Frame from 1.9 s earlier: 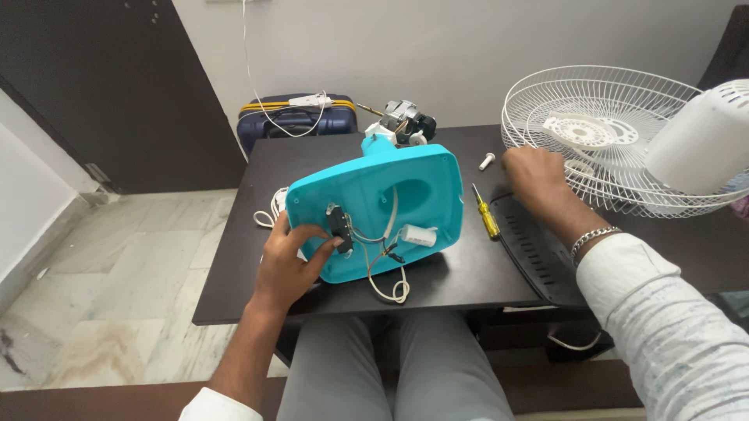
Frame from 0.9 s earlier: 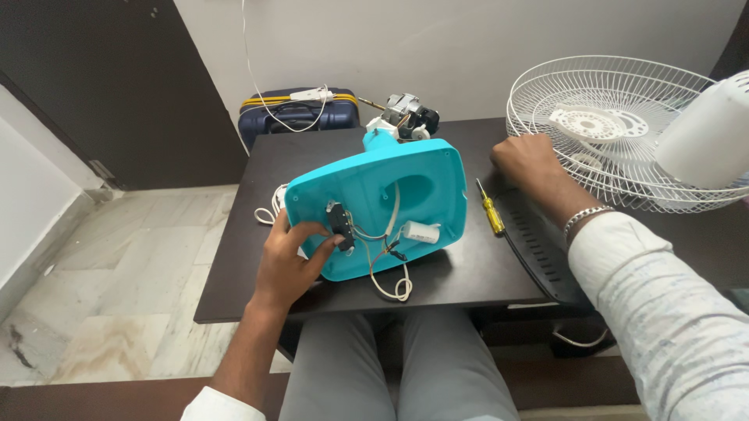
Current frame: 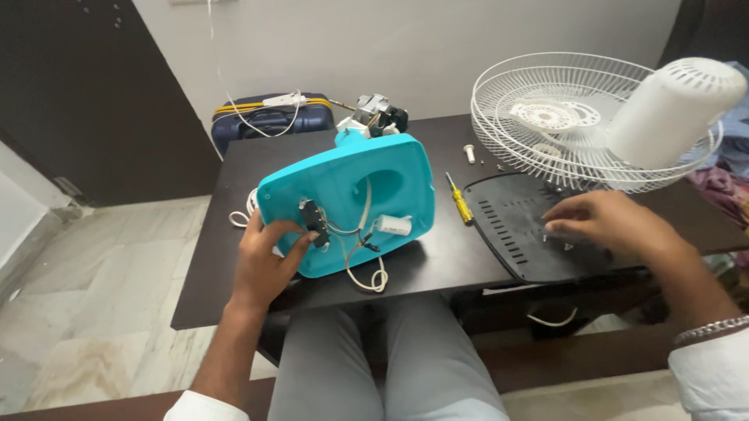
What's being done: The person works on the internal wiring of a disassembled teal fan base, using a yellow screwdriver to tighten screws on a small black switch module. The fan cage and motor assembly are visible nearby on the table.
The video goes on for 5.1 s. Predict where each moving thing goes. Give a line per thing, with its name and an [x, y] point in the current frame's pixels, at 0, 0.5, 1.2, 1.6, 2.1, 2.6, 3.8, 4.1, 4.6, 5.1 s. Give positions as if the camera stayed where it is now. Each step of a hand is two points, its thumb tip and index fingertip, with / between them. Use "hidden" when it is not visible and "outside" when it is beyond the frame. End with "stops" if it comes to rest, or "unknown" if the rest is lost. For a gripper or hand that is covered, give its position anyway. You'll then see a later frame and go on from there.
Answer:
small metal screw: [544, 237] [537, 233] [455, 198] [328, 217] [310, 211] [312, 211] [303, 207] [293, 204] [302, 203] [304, 198]
left hand: [316, 237]/[299, 230] [313, 235]/[297, 228] [314, 235]/[299, 222] [315, 235]/[303, 218] [309, 226]/[300, 215] [307, 227]/[299, 217] [306, 222]/[297, 214] [307, 224]/[299, 212] [310, 222]/[304, 211] [302, 208]/[297, 204]
right hand: [546, 229]/[550, 222] [544, 238]/[544, 230] [462, 212]/[457, 193] [338, 221]/[340, 210] [325, 218]/[322, 207] [323, 221]/[320, 214] [320, 221]/[312, 208] [314, 217]/[300, 203] [316, 212]/[310, 199] [319, 211]/[314, 198]

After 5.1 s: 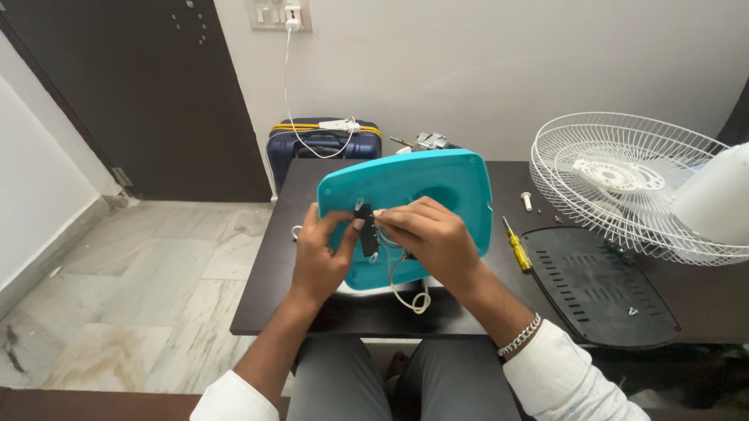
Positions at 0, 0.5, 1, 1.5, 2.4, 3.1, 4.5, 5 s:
small metal screw: [373, 214] [363, 210] [363, 211] [367, 216] [356, 211] stops
right hand: [381, 228]/[380, 215] [372, 224]/[370, 210] [371, 221]/[369, 210] [372, 224]/[374, 215] [364, 225]/[357, 209] [368, 222]/[356, 210] [369, 215]/[367, 203] [367, 218]/[367, 204]

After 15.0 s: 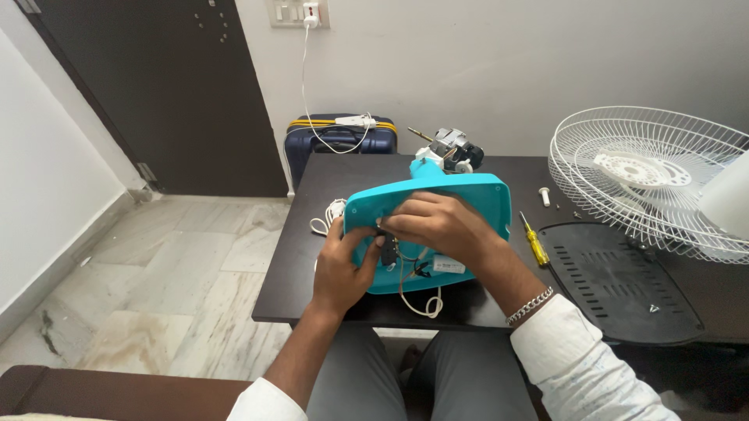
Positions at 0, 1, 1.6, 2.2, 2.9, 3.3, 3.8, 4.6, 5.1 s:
left hand: [382, 240]/[378, 231] [382, 240]/[378, 231] [382, 239]/[378, 229] [380, 240]/[377, 229] [382, 240]/[378, 231] [382, 239]/[377, 231] [382, 239]/[376, 230] [384, 260]/[370, 214] [391, 263]/[375, 216]

